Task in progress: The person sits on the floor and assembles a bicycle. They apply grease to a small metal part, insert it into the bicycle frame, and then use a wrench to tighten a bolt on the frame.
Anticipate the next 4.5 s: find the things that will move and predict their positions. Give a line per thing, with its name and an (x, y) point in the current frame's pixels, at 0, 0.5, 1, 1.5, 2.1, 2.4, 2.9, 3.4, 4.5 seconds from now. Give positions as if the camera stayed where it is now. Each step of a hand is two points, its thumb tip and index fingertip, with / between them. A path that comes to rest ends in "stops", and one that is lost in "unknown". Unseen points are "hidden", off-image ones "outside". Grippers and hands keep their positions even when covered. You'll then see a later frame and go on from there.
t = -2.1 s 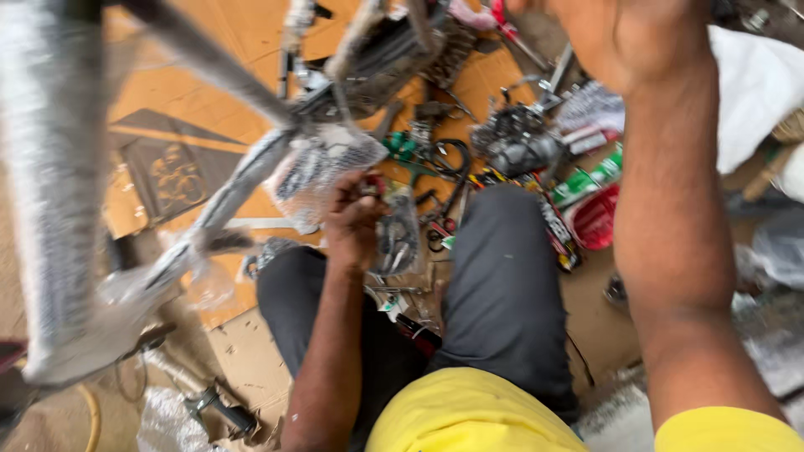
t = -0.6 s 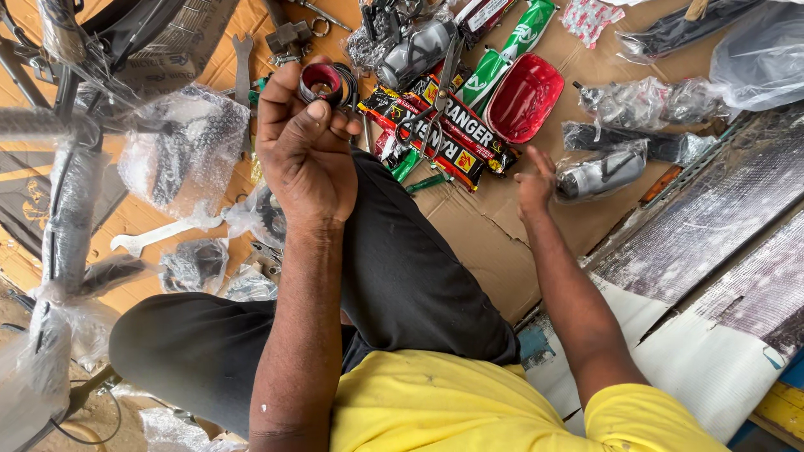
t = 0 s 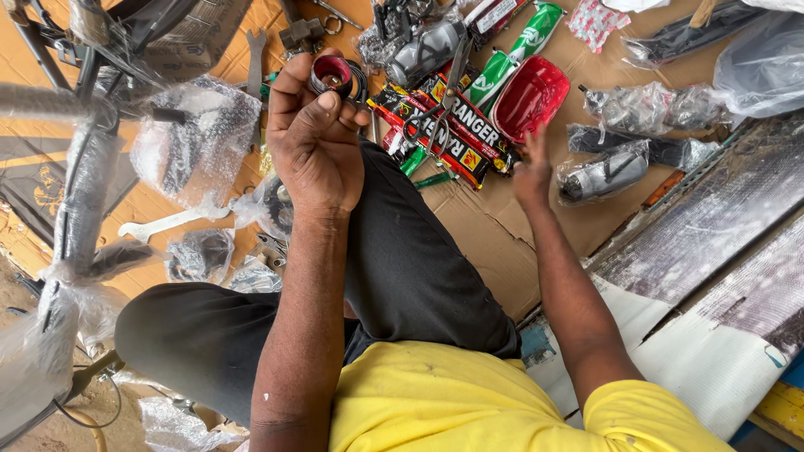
metal bearing cup with red grease: (330, 74) (292, 194) (310, 224) hidden hidden hidden hidden hidden (297, 180)
brown and white striped rag: outside outside outside (227, 97) (174, 251) (104, 274) (194, 221) (228, 204) (229, 177)
left hand: (324, 96)/(305, 55) (291, 185)/(277, 169) (299, 216)/(281, 203) (244, 190)/(228, 159) (139, 261)/(146, 220) (75, 291)/(78, 246) (77, 282)/(102, 235) (179, 235)/(205, 209) (193, 208)/(188, 192)
right hand: (520, 166)/(545, 125) (364, 58)/(365, 6) outside (230, 41)/(220, 48) (219, 350)/(179, 262) (220, 304)/(141, 249) (235, 277)/(214, 273) (178, 301)/(117, 239) (226, 237)/(206, 202)

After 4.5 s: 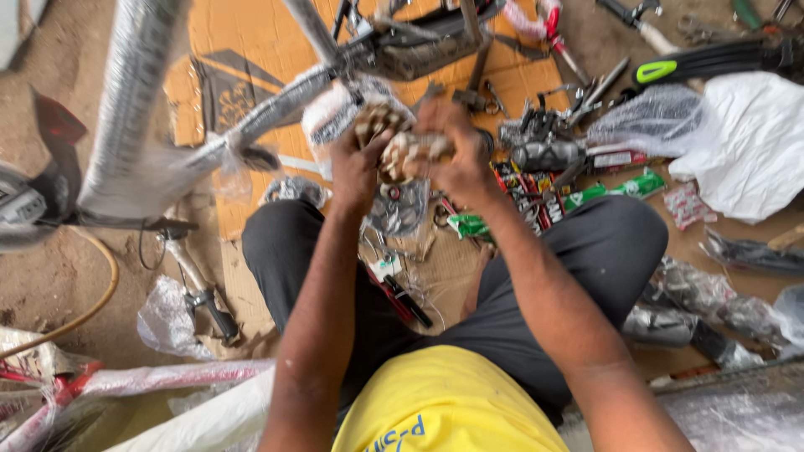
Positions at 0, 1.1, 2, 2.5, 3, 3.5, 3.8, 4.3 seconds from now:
brown and white striped rag: (396, 142) (435, 275) stops
small clear packet of ball bearings: hidden hidden hidden (446, 144) (449, 150) (416, 130) (403, 129) (408, 130)
large metal scissors: (560, 181) (560, 181) (560, 181) (560, 181) (560, 181) (563, 187) (561, 185) (543, 146)
left hand: (384, 136)/(384, 126) (367, 88)/(362, 85) (429, 117)/(425, 114) (458, 152)/(453, 148) (446, 136)/(453, 142) (425, 124)/(420, 124) (400, 117)/(399, 112) (410, 127)/(412, 116)
right hand: (407, 164)/(417, 136) (459, 127)/(448, 105) unknown

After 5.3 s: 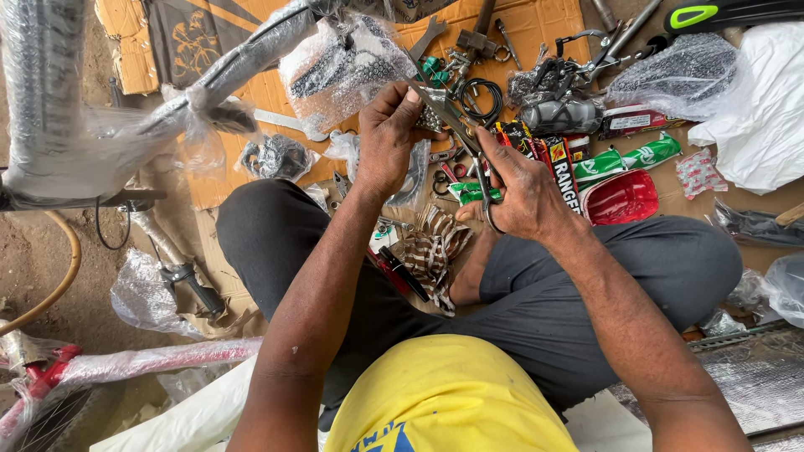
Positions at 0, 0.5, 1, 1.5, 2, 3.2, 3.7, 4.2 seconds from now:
dark metal bearing cup: hidden hidden hidden hidden hidden (449, 124) (419, 100) (413, 110)
small clear packet of ball bearings: (428, 110) (438, 112) (441, 124) (436, 125) (498, 136) (487, 134) (472, 139) (471, 145)
large metal scissors: (466, 141) (521, 105) (552, 135) stops
left hand: (415, 90)/(428, 100) (421, 91)/(439, 95) (421, 96)/(444, 101) (429, 94)/(437, 85) (448, 129)/(440, 135) (459, 134)/(448, 128) (423, 102)/(419, 94) (416, 117)/(413, 110)
right hand: (458, 220)/(478, 127) (488, 151)/(531, 105) (544, 161)/(545, 158) (433, 106)/(437, 101) (506, 117)/(498, 123) (500, 129)/(497, 128) (481, 134)/(482, 131) (479, 141)/(482, 133)

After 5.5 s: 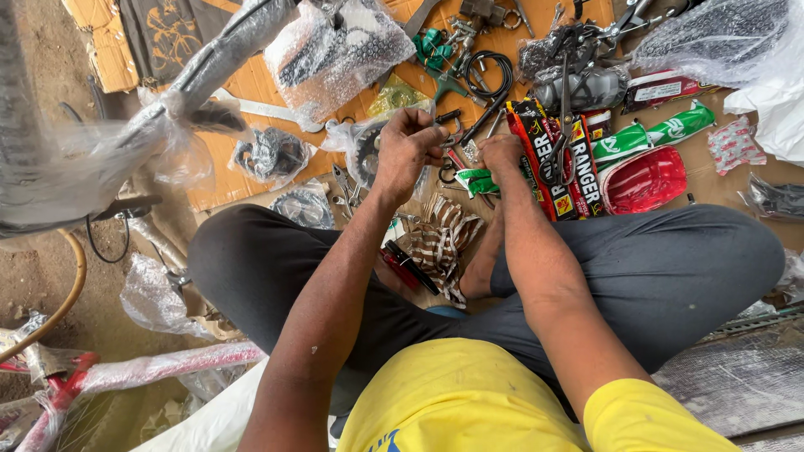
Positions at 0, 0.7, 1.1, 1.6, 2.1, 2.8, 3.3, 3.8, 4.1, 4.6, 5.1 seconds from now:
dark metal bearing cup: (427, 113) (462, 140) (462, 144) (460, 144) (462, 147) (458, 149) (456, 148) (454, 151) (440, 154) (450, 150) (449, 147)
left hand: (442, 130)/(430, 123) (453, 129)/(449, 140) (453, 136)/(460, 140) (456, 140)/(462, 143) (458, 140)/(464, 146) (455, 138)/(458, 151) (453, 135)/(457, 152) (450, 133)/(456, 153) (437, 123)/(444, 148) (447, 133)/(452, 149) (443, 131)/(450, 146)
right hand: (484, 152)/(481, 146) (510, 152)/(496, 138) (491, 155)/(490, 138) (480, 152)/(483, 141) (474, 150)/(482, 143) (475, 152)/(478, 140) (475, 153)/(478, 142) (467, 153)/(473, 145) (478, 159)/(476, 144) (471, 151)/(474, 142) (463, 146)/(470, 139)

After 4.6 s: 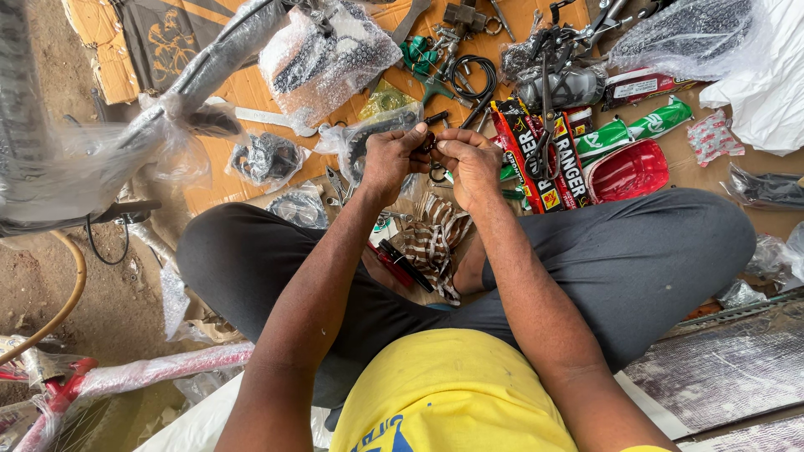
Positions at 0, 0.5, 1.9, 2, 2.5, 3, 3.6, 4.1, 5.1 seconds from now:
dark metal bearing cup: (426, 142) (423, 140) (370, 113) (369, 114) (402, 141) (411, 149) (421, 154) (424, 160) (399, 152)
left hand: (421, 125)/(428, 141) (417, 123)/(426, 138) (363, 97)/(374, 108) (364, 97)/(375, 108) (391, 112)/(406, 132) (407, 133)/(415, 152) (416, 136)/(422, 157) (417, 137)/(422, 161) (386, 129)/(388, 141)
right hand: (446, 143)/(449, 134) (438, 138)/(445, 131) (362, 324)/(380, 291) (363, 298)/(355, 265) (467, 160)/(457, 140) (446, 156)/(443, 143) (442, 154)/(447, 144) (440, 155)/(447, 145) (399, 169)/(407, 143)

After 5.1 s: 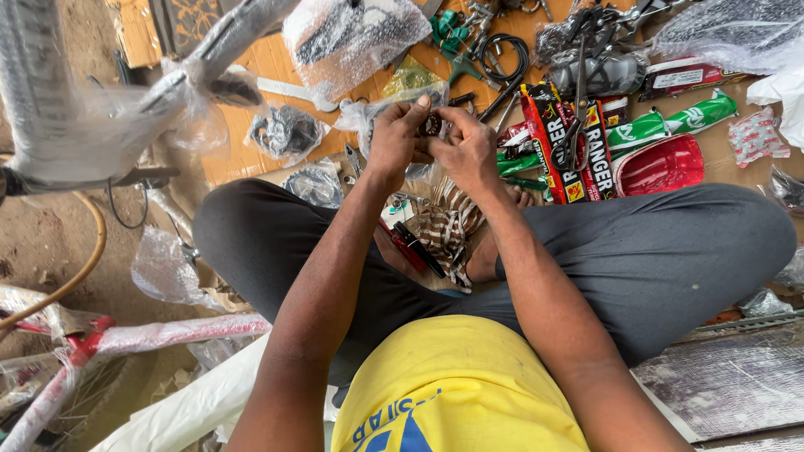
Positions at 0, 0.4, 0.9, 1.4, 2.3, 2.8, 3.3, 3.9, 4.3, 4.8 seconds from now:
metal bearing cup with red grease: hidden (386, 127) (411, 120) (440, 113) (450, 128) stops
dark metal bearing cup: (431, 124) (434, 189) (443, 190) (451, 192) stops
left hand: (419, 99)/(420, 112) (356, 80)/(361, 87) (363, 83)/(366, 91) (426, 105)/(435, 114) (446, 113)/(452, 126) (450, 115)/(456, 129) (449, 117)/(454, 131) (453, 116)/(457, 132) (450, 115)/(456, 131) (443, 107)/(453, 126)
right hand: (429, 142)/(439, 115) (433, 191)/(431, 173) (381, 128)/(392, 132) (439, 134)/(444, 105) (478, 138)/(478, 126) (479, 137)/(475, 123) (481, 137)/(474, 125) (474, 129)/(480, 122) (467, 130)/(478, 122) (487, 134)/(486, 120)

